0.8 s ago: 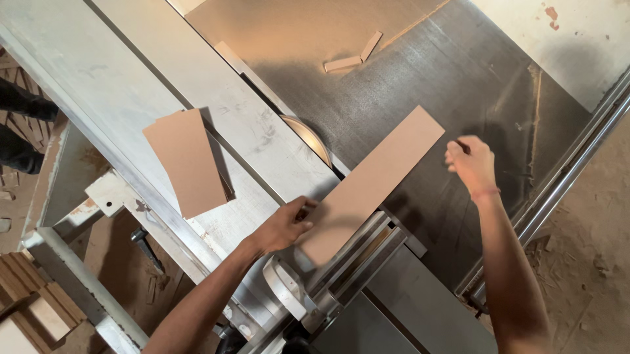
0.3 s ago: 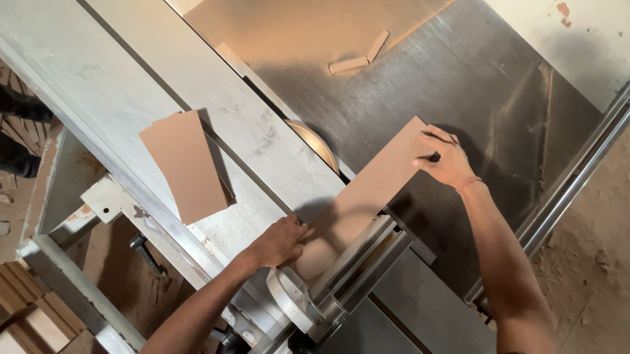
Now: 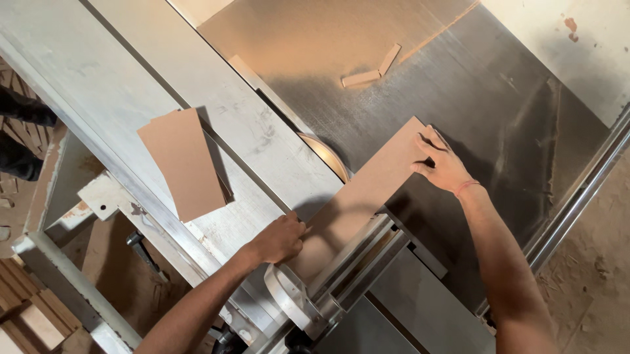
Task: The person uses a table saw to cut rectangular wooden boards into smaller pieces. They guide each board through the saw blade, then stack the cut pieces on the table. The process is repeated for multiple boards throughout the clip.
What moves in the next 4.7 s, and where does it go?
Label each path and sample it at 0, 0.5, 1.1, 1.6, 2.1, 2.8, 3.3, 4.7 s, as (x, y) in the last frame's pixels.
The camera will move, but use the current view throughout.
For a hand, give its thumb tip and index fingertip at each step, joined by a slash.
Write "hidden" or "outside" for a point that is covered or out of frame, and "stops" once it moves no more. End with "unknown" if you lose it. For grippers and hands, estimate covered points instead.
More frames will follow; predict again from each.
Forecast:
brown wooden board: (360, 197) (363, 200) (441, 181) (440, 185) (437, 168) (332, 216) (323, 231) (314, 240)
small rectangular wooden piece: hidden hidden (326, 230) (263, 182) (174, 165) stops
sliding saw table with crosscut fence: (251, 175) (250, 181) (245, 176) (242, 176) (242, 176) (242, 176) (242, 176) (232, 185)
left hand: (297, 242)/(295, 241) (299, 245)/(298, 242) (301, 236)/(298, 231) (230, 201)/(236, 187) (174, 189)/(162, 174) (299, 226)/(299, 210) (288, 245)/(283, 241) (290, 245)/(287, 238)
right hand: (412, 166)/(415, 137) (408, 161)/(414, 133) (461, 182)/(464, 151) (435, 151)/(471, 144) (467, 140)/(474, 129) (395, 188)/(391, 181) (398, 270)/(395, 268) (320, 276)/(324, 276)

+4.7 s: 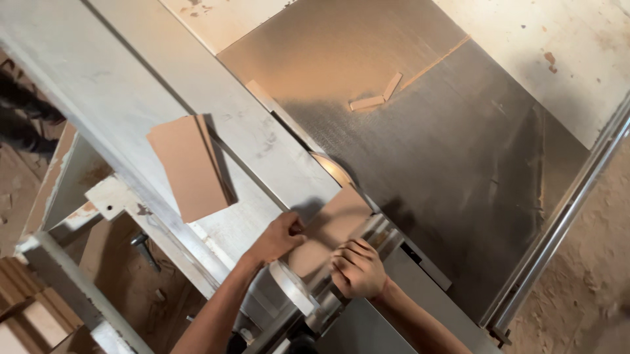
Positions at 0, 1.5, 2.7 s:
brown wooden board: (327, 232) (193, 163) (193, 163)
long wooden board: hidden outside (281, 265)
metal flip stop with loop handle: (292, 288) (321, 253) (278, 283)
left hand: (303, 239)/(299, 233) (100, 337)/(65, 306) (221, 303)/(209, 299)
right hand: (333, 264)/(336, 264) (335, 262)/(336, 241) (278, 325)/(275, 299)

